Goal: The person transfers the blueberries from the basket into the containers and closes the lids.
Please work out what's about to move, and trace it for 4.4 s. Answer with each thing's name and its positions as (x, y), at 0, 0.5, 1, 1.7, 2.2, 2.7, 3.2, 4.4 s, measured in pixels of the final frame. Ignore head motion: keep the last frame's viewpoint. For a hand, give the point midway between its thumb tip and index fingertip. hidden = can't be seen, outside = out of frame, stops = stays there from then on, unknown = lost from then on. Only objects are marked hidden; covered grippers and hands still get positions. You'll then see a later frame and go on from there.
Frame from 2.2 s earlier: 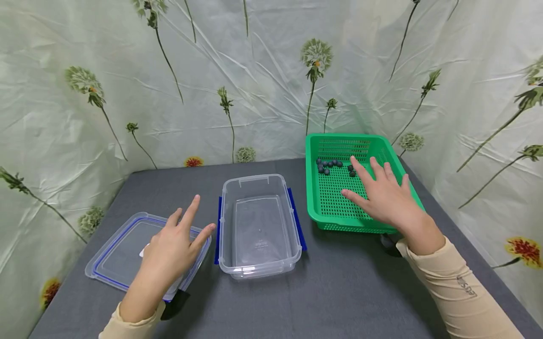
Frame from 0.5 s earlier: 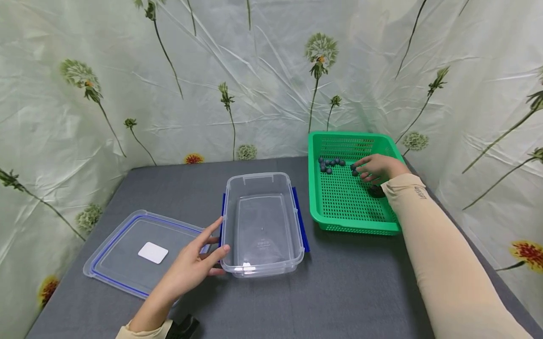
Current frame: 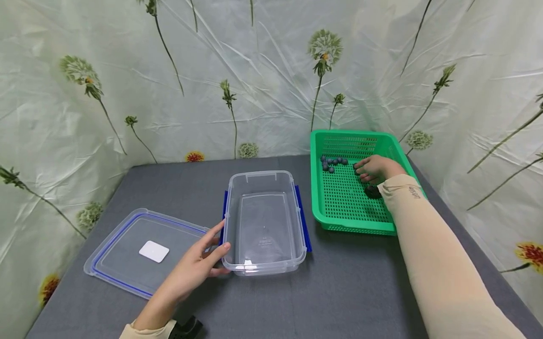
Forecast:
blueberry: (360, 173) (361, 173) (362, 173) (361, 166) (351, 159) (328, 153) (296, 155) (247, 195)
right hand: (356, 168) (356, 170) (360, 171) (360, 165) (351, 157) (328, 150) (295, 154) (243, 195)

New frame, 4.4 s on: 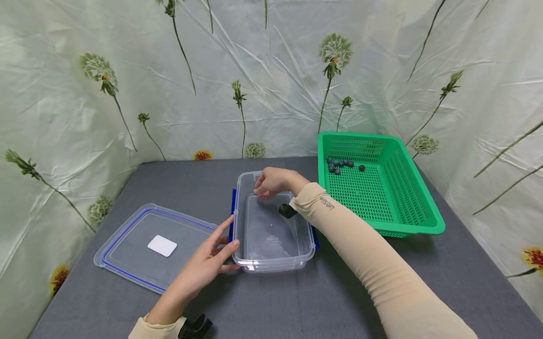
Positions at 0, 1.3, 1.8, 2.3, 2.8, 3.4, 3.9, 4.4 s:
right hand: (251, 193) (273, 165) (293, 156) (316, 150) (335, 148) (344, 158) (340, 166) (337, 166)

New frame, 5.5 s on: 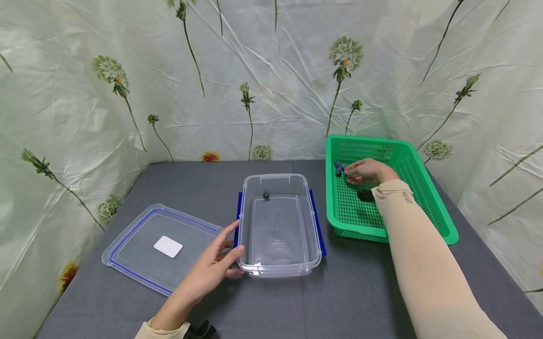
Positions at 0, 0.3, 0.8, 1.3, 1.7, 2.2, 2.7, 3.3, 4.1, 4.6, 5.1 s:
blueberry: (344, 173) (345, 169) (343, 167) (335, 161) (323, 159) (308, 161) (290, 170) (272, 181) (263, 202) (288, 276) (288, 276)
right hand: (345, 172) (347, 169) (343, 163) (335, 159) (322, 158) (307, 161) (288, 171) (271, 181) (260, 187) (264, 185) (270, 180)

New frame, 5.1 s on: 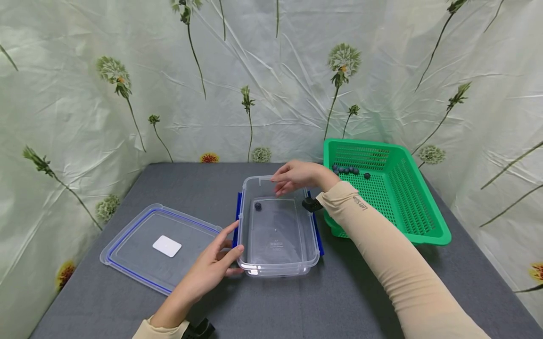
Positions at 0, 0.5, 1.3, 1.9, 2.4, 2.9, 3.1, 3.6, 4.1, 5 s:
blueberry: (367, 176) (367, 176) (367, 176) (367, 176) (367, 176) (367, 176) (367, 176) (367, 176) (366, 175) (354, 169)
right hand: (270, 181) (288, 168) (323, 158) (350, 157) (365, 165) (371, 167) (371, 168) (369, 171) (365, 173) (355, 169)

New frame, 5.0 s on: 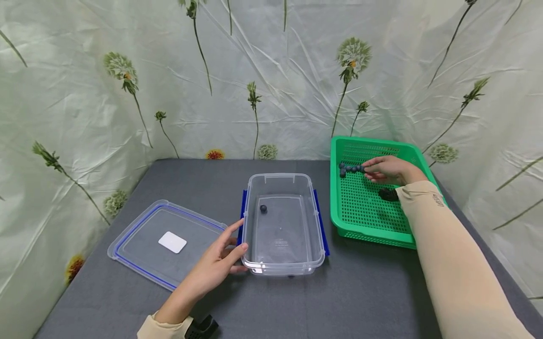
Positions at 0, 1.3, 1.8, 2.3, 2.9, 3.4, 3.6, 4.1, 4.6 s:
blueberry: (362, 169) (321, 168) (297, 177) (278, 192) (258, 201) stops
right hand: (363, 168) (318, 166) (296, 176) (276, 191) (271, 181) (290, 165) (299, 160) (319, 155) (333, 154)

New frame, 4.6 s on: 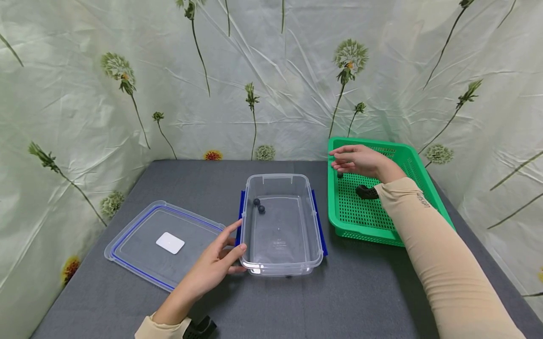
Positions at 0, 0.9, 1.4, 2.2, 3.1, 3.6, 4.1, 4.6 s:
right hand: (330, 155) (340, 165) (340, 169) (339, 171) (335, 174) (337, 172) (336, 168) (337, 166)

